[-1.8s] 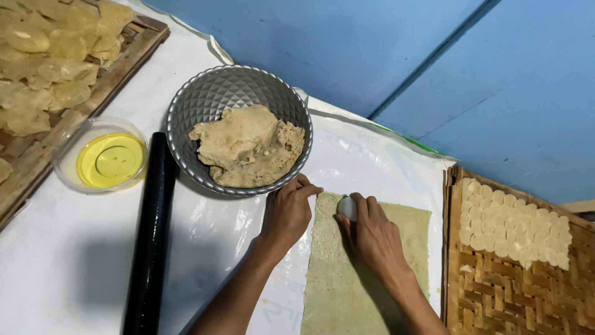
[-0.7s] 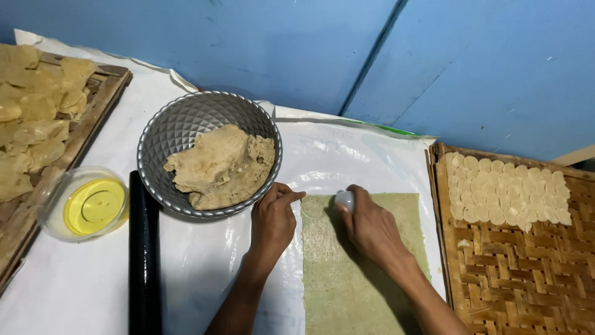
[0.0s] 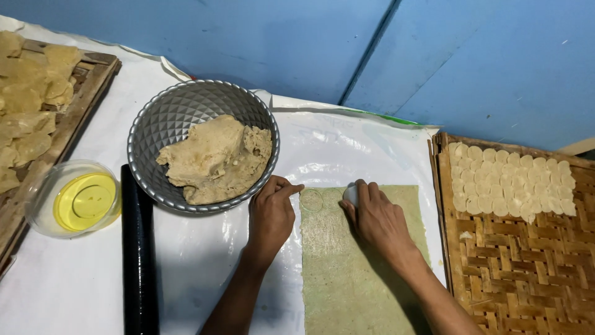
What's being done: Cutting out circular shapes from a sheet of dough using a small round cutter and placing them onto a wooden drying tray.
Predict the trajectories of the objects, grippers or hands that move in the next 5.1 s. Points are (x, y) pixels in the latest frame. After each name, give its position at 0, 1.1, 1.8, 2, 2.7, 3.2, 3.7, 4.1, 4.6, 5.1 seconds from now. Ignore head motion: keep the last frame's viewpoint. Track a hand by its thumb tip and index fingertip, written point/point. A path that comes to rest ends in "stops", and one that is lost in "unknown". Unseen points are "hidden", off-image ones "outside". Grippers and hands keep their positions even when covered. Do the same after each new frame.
small round white plastic cutter: (351, 195) (386, 193) (373, 192) (370, 193) (384, 195) (398, 201) (401, 203) (392, 193) (391, 195) (422, 206)
right hand: (344, 202)/(357, 188) (380, 199)/(391, 182) (366, 198)/(378, 187) (366, 200)/(376, 188) (379, 202)/(385, 187) (394, 207)/(402, 192) (396, 212)/(404, 194) (385, 199)/(397, 193) (385, 200)/(398, 192) (417, 215)/(428, 197)

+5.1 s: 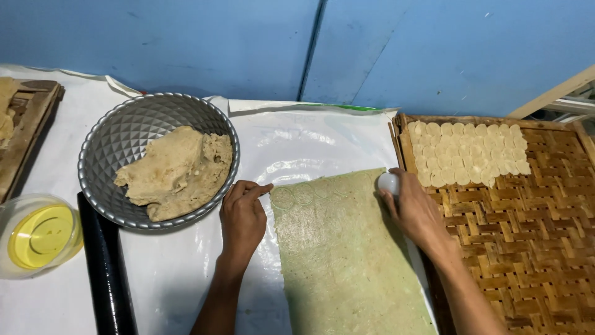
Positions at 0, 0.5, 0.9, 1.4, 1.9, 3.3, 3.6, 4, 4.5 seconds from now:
small round white plastic cutter: (388, 183) (378, 178) (376, 176) (397, 184) (397, 185) (280, 194) (280, 194) (310, 184) (305, 190)
left hand: (253, 200)/(271, 189) (253, 200)/(270, 188) (253, 200)/(271, 188) (250, 197)/(259, 182) (265, 204)/(272, 196) (259, 197)/(262, 171) stops
right hand: (384, 193)/(393, 174) (372, 183)/(384, 173) (370, 180)/(382, 171) (394, 179)/(394, 180) (402, 170)/(395, 186) (279, 204)/(292, 186) (279, 204)/(290, 186) (305, 193)/(316, 174) (300, 199)/(308, 182)

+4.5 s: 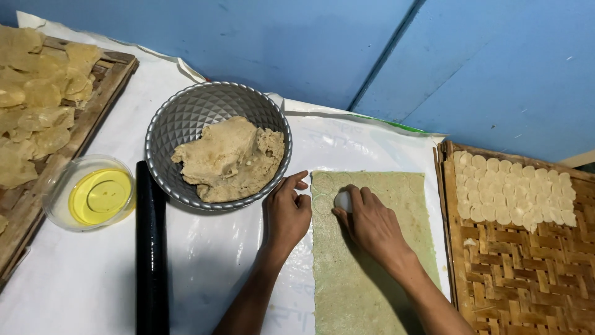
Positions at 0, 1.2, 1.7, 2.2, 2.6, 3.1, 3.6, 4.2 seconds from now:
small round white plastic cutter: (343, 201) (373, 199) (360, 200) (358, 198) (359, 199) (385, 204) (378, 200) (397, 198)
right hand: (337, 209)/(347, 193) (368, 206)/(378, 193) (354, 206)/(365, 193) (350, 203)/(364, 196) (353, 205)/(361, 198) (380, 213)/(387, 198) (374, 205)/(384, 198) (392, 204)/(401, 193)

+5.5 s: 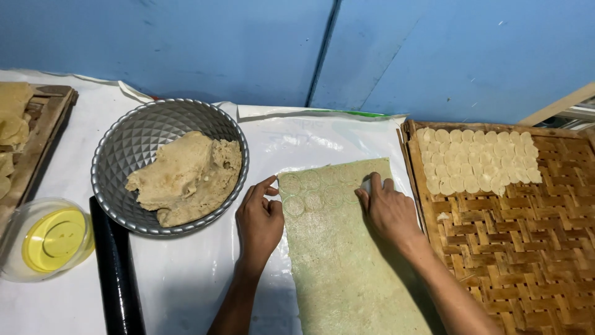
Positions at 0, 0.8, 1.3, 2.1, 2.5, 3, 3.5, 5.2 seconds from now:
small round white plastic cutter: (367, 188) (384, 186) (383, 185) (295, 230) (291, 225) (290, 228) (323, 220) (348, 209)
right hand: (360, 190)/(372, 183) (381, 190)/(390, 179) (379, 190)/(388, 184) (288, 240)/(300, 215) (284, 230)/(303, 213) (283, 236)/(299, 215) (316, 229)/(328, 209) (340, 217)/(351, 203)

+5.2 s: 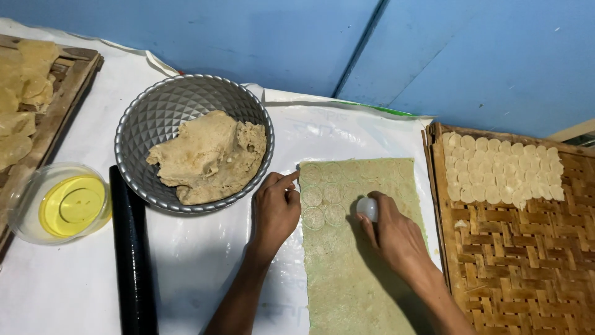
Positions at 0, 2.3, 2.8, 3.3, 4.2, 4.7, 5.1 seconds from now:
small round white plastic cutter: (367, 208) (359, 214) (359, 215) (393, 215) (377, 214) (408, 214) (403, 214)
right hand: (359, 215)/(371, 202) (354, 219)/(361, 205) (356, 223)/(363, 209) (385, 227)/(391, 207) (374, 219)/(382, 208) (404, 222)/(412, 206) (400, 224)/(406, 206)

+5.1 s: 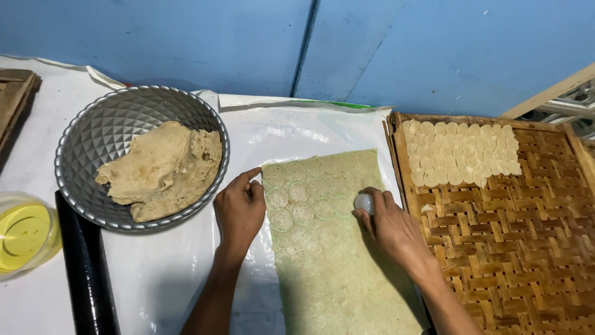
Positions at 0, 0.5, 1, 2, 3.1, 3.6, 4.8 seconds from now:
small round white plastic cutter: (363, 203) (359, 203) (387, 197) (379, 198) hidden (339, 274) (279, 224)
right hand: (362, 212)/(366, 194) (354, 206)/(363, 197) (381, 206)/(389, 193) (373, 203)/(385, 198) outside/(375, 334) (337, 284)/(343, 257) (270, 230)/(290, 213)

